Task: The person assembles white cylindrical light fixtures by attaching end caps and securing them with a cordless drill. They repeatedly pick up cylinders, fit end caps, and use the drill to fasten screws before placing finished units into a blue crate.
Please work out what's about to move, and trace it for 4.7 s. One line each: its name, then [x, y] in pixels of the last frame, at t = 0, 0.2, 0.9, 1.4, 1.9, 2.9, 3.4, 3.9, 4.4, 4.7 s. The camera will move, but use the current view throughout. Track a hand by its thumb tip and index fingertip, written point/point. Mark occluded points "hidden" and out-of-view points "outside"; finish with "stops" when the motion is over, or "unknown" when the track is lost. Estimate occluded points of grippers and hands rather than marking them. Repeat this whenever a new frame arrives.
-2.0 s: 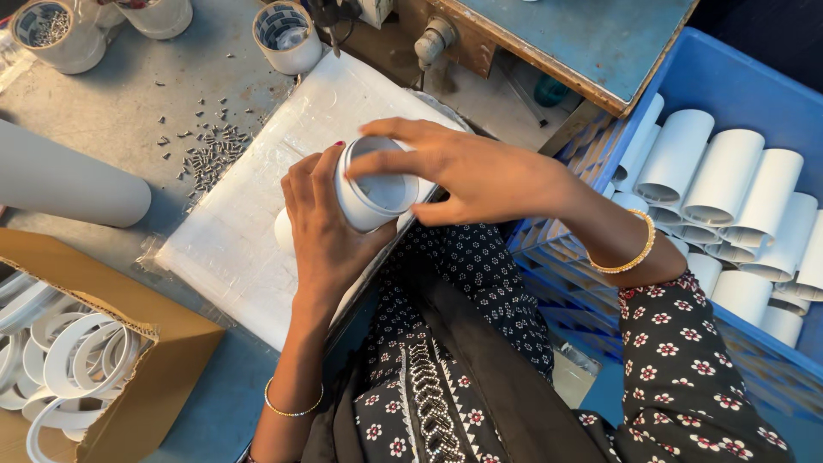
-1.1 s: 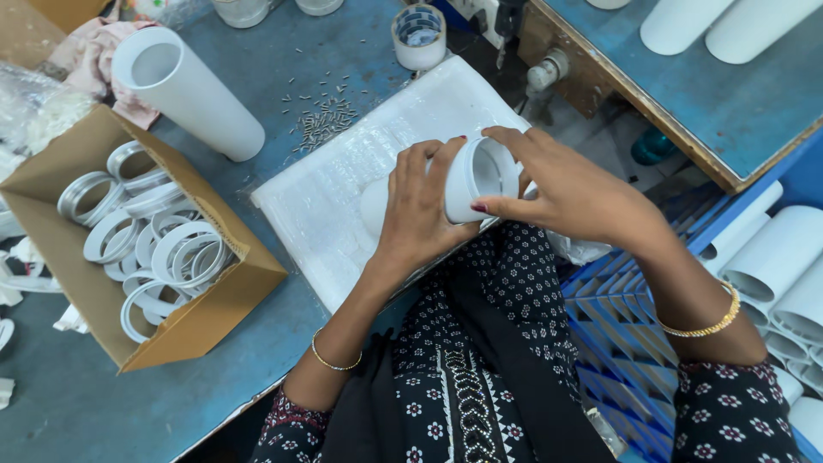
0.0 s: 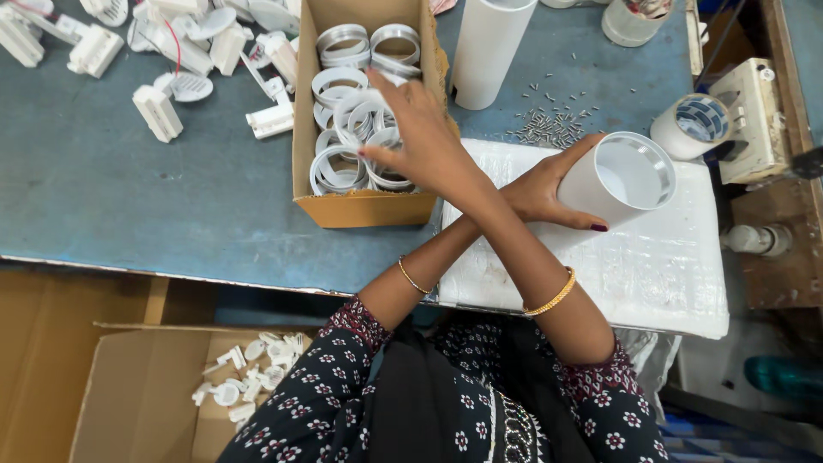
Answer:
white cylindrical housing: [615, 180] [612, 173] [588, 291] outside outside outside outside hidden hidden hidden
white plastic ring: [368, 123] [347, 129] stops
white cylindrical housing: hidden hidden hidden hidden hidden outside outside [616, 247] [635, 252] [643, 252]
vented end cap with track adapter: hidden hidden hidden hidden hidden hidden outside [658, 219] [698, 232] [705, 232]
left hand: [594, 231]/[605, 137] [597, 231]/[607, 138] [557, 276]/[600, 244] [525, 255]/[547, 248] [520, 256]/[538, 254] [563, 292]/[573, 297] [592, 263]/[605, 251] [599, 290]/[639, 189] [621, 298]/[650, 206] [619, 300]/[654, 209]
right hand: [363, 147]/[369, 66] [438, 128]/[454, 73] [548, 367]/[599, 319] outside outside outside outside [647, 265]/[646, 189] [662, 250]/[745, 209] [672, 236]/[757, 207]

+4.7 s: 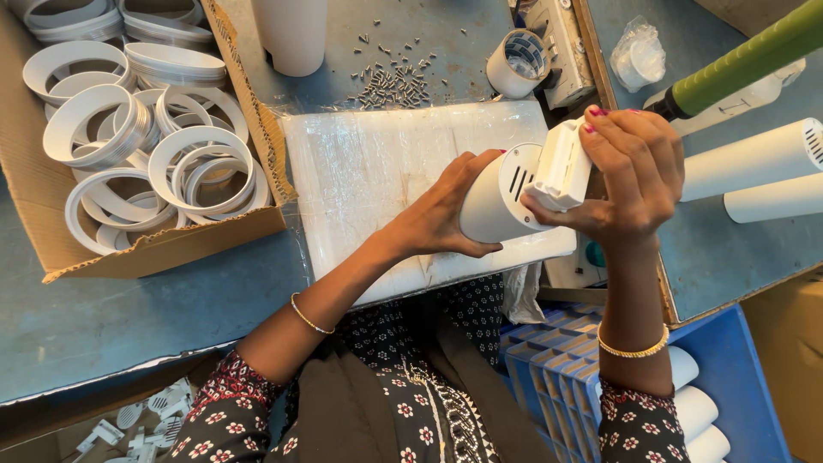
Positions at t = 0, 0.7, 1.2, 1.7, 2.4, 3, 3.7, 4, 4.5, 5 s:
vented end cap with track adapter: [550, 174] [544, 166] [540, 169] [536, 175] [533, 175] [533, 170] stops
green electric screwdriver: [733, 67] [733, 67] [745, 155] [702, 67] [688, 60] [684, 35] [761, 70] [772, 102] [759, 118] [761, 100]
left hand: [491, 254]/[503, 157] [494, 258]/[495, 161] [490, 249]/[501, 176] [491, 237]/[503, 185] [498, 250]/[501, 182] [495, 248]/[501, 181] [495, 249]/[501, 182] [492, 251]/[496, 185] [495, 250]/[502, 190] [501, 256]/[504, 192]
right hand: [524, 187]/[588, 143] [747, 34]/[740, 36] [808, 102]/[810, 87] [674, 39]/[693, 30] [639, 72]/[656, 22] [631, 42]/[643, 15] [752, 32]/[763, 2] [736, 84]/[757, 63] [722, 100]/[754, 84] [727, 84]/[749, 65]

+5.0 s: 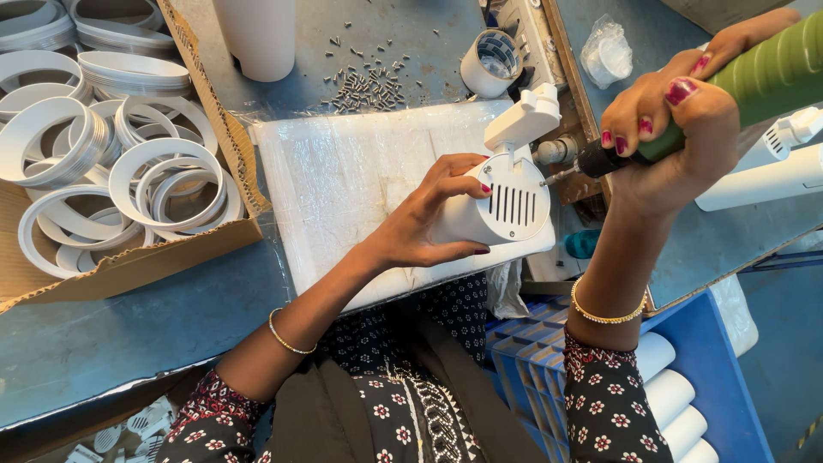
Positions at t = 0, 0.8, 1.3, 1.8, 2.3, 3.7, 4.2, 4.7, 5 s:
white cylindrical housing: [486, 206] [486, 203] [492, 205] [491, 206] [486, 204] [490, 191] [475, 237] [476, 251] [476, 251]
vented end cap with track adapter: [516, 170] [517, 168] [521, 172] [523, 175] [519, 174] [515, 163] [521, 214] [536, 216] [536, 216]
green electric screwdriver: [720, 100] [676, 197] [663, 214] [679, 201] [664, 204] [605, 188] [613, 246] [704, 258] [724, 269]
left hand: [483, 255]/[484, 193] [482, 251]/[483, 187] [482, 247]/[483, 182] [484, 257]/[480, 185] [487, 254]/[483, 183] [487, 216]/[480, 151] [475, 243]/[466, 166] [460, 168]/[464, 155] [460, 166]/[449, 155]
right hand: [688, 85]/[708, 67] [758, 145]/[729, 161] [710, 144]/[687, 175] [710, 127]/[691, 112] [683, 137]/[676, 116] [615, 86]/[587, 109] [626, 112]/[578, 134] [683, 131]/[658, 147] [638, 146]/[645, 150]

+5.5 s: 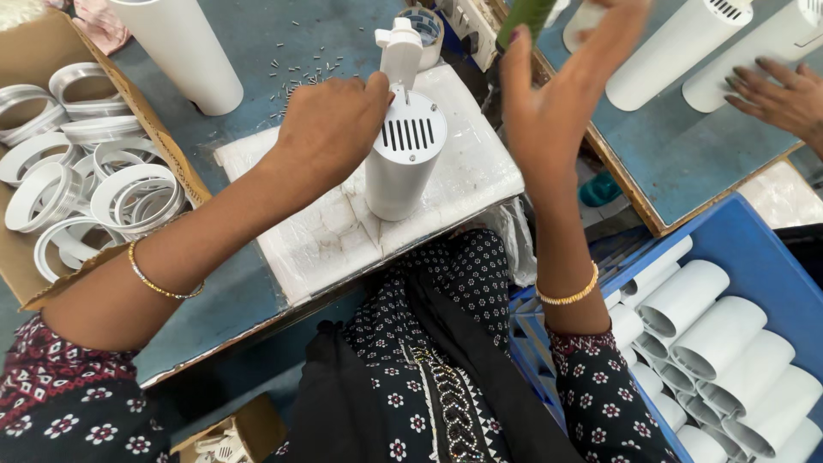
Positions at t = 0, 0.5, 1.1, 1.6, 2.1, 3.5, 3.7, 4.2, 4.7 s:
green electric screwdriver: [527, 19] [553, 4] [553, 4] [553, 4] [553, 4] [553, 4] [553, 4] [553, 4] outside
left hand: [387, 103]/[367, 102] [294, 91]/[302, 108] [379, 172]/[382, 154] [373, 173]/[377, 162] [371, 168]/[369, 155] [272, 143]/[304, 136] [267, 107]/[268, 116] [260, 31]/[291, 46] [303, 36]/[306, 27]
right hand: [511, 33]/outside [413, 110]/[433, 106] [400, 124]/[407, 110] [402, 120]/[412, 100] [395, 118]/[411, 95] [286, 177]/[258, 141] unknown

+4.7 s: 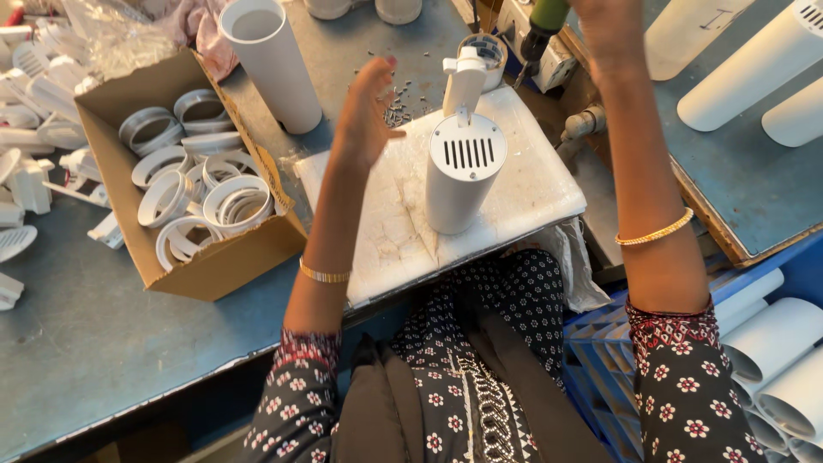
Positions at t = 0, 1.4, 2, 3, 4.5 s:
green electric screwdriver: [544, 26] [517, 20] [515, 56] [511, 70] [602, 72]
left hand: [382, 62]/[382, 54] [468, 156]/[439, 103] [466, 149]/[431, 100] [466, 50]/[483, 56] [454, 45]/[463, 65]
right hand: outside [513, 20]/[535, 14] [510, 15]/[541, 4] [478, 24]/[484, 49] outside/[627, 6]

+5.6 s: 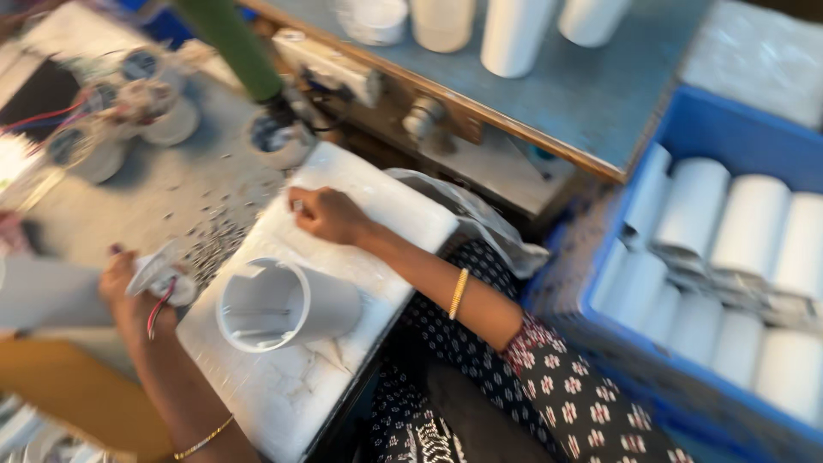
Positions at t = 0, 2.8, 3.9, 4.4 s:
white cylindrical housing: [289, 306] [289, 306] [270, 321] [266, 329]
right hand: [298, 215]/[296, 208] [405, 184]/[394, 180] outside [351, 297]/[345, 297]

